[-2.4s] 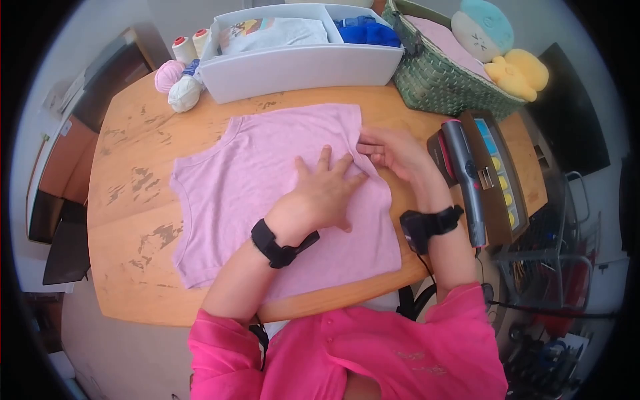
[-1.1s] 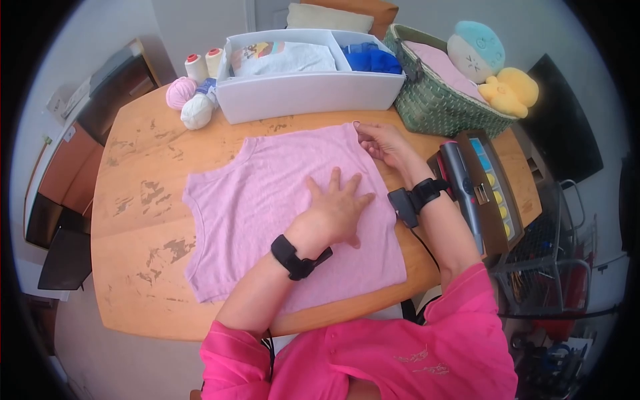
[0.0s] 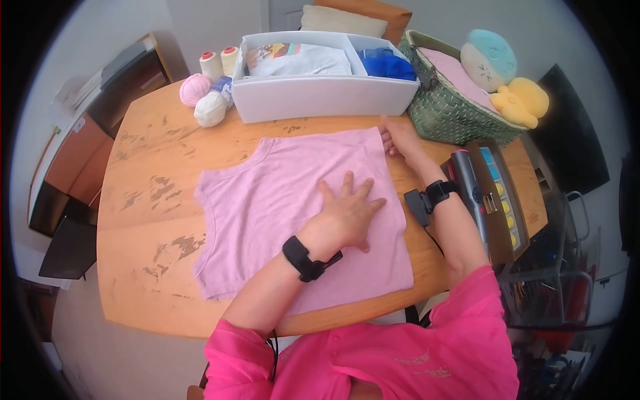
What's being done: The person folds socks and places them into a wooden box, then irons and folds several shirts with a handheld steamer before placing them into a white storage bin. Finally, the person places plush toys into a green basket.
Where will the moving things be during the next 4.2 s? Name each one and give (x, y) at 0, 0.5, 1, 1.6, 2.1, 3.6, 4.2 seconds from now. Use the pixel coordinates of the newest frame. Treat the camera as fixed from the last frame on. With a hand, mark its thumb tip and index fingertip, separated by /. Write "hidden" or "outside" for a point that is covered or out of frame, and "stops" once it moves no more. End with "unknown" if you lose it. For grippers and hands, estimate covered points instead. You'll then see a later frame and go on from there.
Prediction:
pink sleeveless shirt: (305, 212) (312, 217) (316, 214) (318, 211) (317, 211) (317, 211) (336, 221)
left hand: (360, 250)/(380, 200) (275, 150)/(271, 141) (255, 156)/(252, 154) (250, 145)/(249, 145) (248, 146)/(247, 143) (247, 147)/(247, 145) (293, 241)/(299, 217)
right hand: (378, 123)/(378, 133) (372, 127)/(374, 133) (372, 127)/(375, 132) (377, 121)/(379, 129) (377, 124)/(381, 123) (358, 172)/(385, 137) (387, 264)/(414, 223)

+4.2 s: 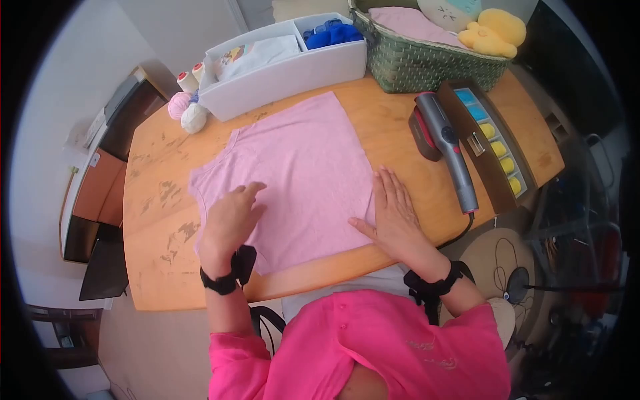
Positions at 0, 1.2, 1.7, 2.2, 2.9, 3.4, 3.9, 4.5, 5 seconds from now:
pink sleeveless shirt: (292, 185) (276, 201) (277, 197) (281, 197) (284, 196) (282, 198) (286, 195) stops
left hand: (257, 208)/(261, 187) (197, 183)/(194, 171) (190, 179)/(188, 174) (213, 237)/(197, 231) (236, 264)/(234, 244) (266, 242)/(251, 209) (270, 247)/(234, 200) (271, 249)/(233, 199) (291, 262)/(258, 211)
right hand: (353, 220)/(377, 175) (347, 241)/(348, 206) (343, 243)/(346, 202) (344, 241)/(348, 202) (344, 249)/(347, 211) (294, 245)/(290, 204) (316, 209)/(334, 158) (292, 232)/(300, 178) (309, 220)/(318, 168)

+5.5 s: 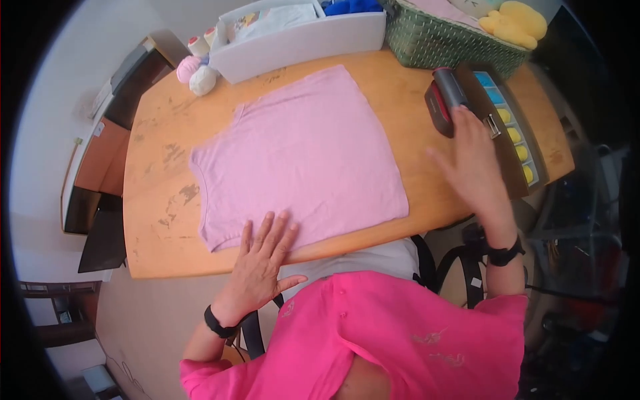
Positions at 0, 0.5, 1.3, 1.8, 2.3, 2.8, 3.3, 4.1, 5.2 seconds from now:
pink sleeveless shirt: (298, 162) (290, 166) (297, 160) (296, 163) (293, 164) (292, 163) (292, 162) (284, 167) (275, 171)
gray and pink handheld steamer: (452, 106) (456, 123) (298, 213) (401, 162) (306, 109) (343, 89) (435, 97) (465, 105) (463, 110)
left hand: (304, 276)/(289, 222) (283, 262)/(280, 251) (285, 257)/(284, 252) (286, 256)/(284, 252) (287, 256)/(281, 254) (286, 255)/(281, 253) (286, 256)/(281, 251) (282, 258)/(280, 251) (259, 250)/(255, 236)
right hand: (431, 154)/(456, 110) (453, 149)/(459, 150) (339, 259)/(351, 234) (413, 213)/(424, 195) (328, 144)/(342, 130) (357, 120)/(367, 110) (443, 125)/(451, 126) (469, 134)/(476, 131) (388, 214)/(384, 206)

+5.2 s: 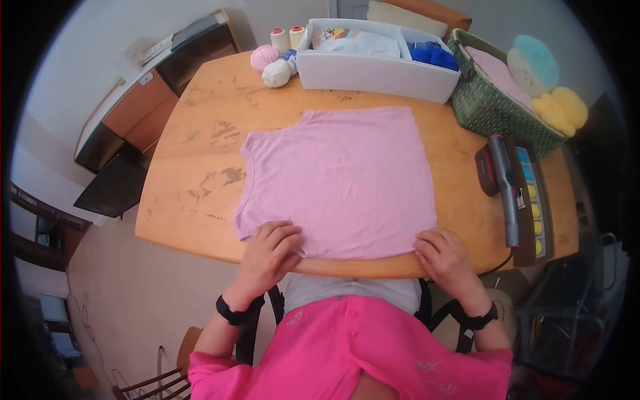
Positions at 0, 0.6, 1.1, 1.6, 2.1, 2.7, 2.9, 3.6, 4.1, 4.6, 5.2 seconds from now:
pink sleeveless shirt: (338, 185) (347, 211) (355, 197) (348, 180) (333, 181) (334, 182) (334, 182) (367, 182) (380, 176) (379, 177) (347, 196)
left hand: (296, 253)/(300, 238) (280, 271)/(289, 262) (291, 165)/(290, 162) (301, 141)/(299, 145) (261, 162)/(245, 155) (260, 182)/(238, 170) (245, 181)/(240, 176) (330, 169)/(319, 154) (389, 189)/(376, 164) (322, 216)/(346, 196) (334, 158)/(346, 166)
right hand: (422, 253)/(422, 244) (435, 287)/(433, 280) (430, 161)/(427, 153) (415, 137)/(418, 134) (410, 169)/(424, 142) (382, 233)/(395, 185) (386, 233)/(400, 185) (386, 233)/(400, 185) (385, 233)/(401, 186) (397, 229)/(391, 192) (398, 217)/(391, 191)

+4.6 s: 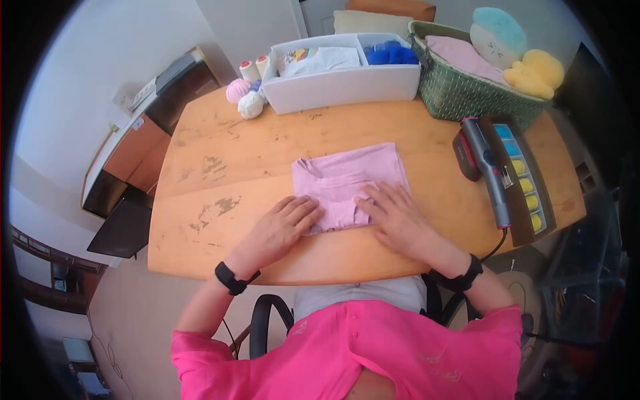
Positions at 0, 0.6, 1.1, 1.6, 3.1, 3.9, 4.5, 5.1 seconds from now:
pink sleeveless shirt: (348, 186) (321, 211) (310, 178) (313, 65) (327, 67) (320, 59) (320, 69) (320, 69)
left hand: (303, 231)/(321, 209) (297, 178)/(312, 182) (252, 127)/(276, 125) (259, 37)/(271, 36) (313, 69)/(317, 49) (324, 57)/(326, 57) (278, 45)/(295, 37) (291, 149)/(317, 136)
right hand: (377, 231)/(363, 198) (368, 220)/(359, 197) (380, 156)/(340, 153) (332, 31)/(322, 31) (342, 53)/(344, 49) (338, 38)/(338, 39) (345, 34)/(336, 25) (423, 146)/(424, 130)

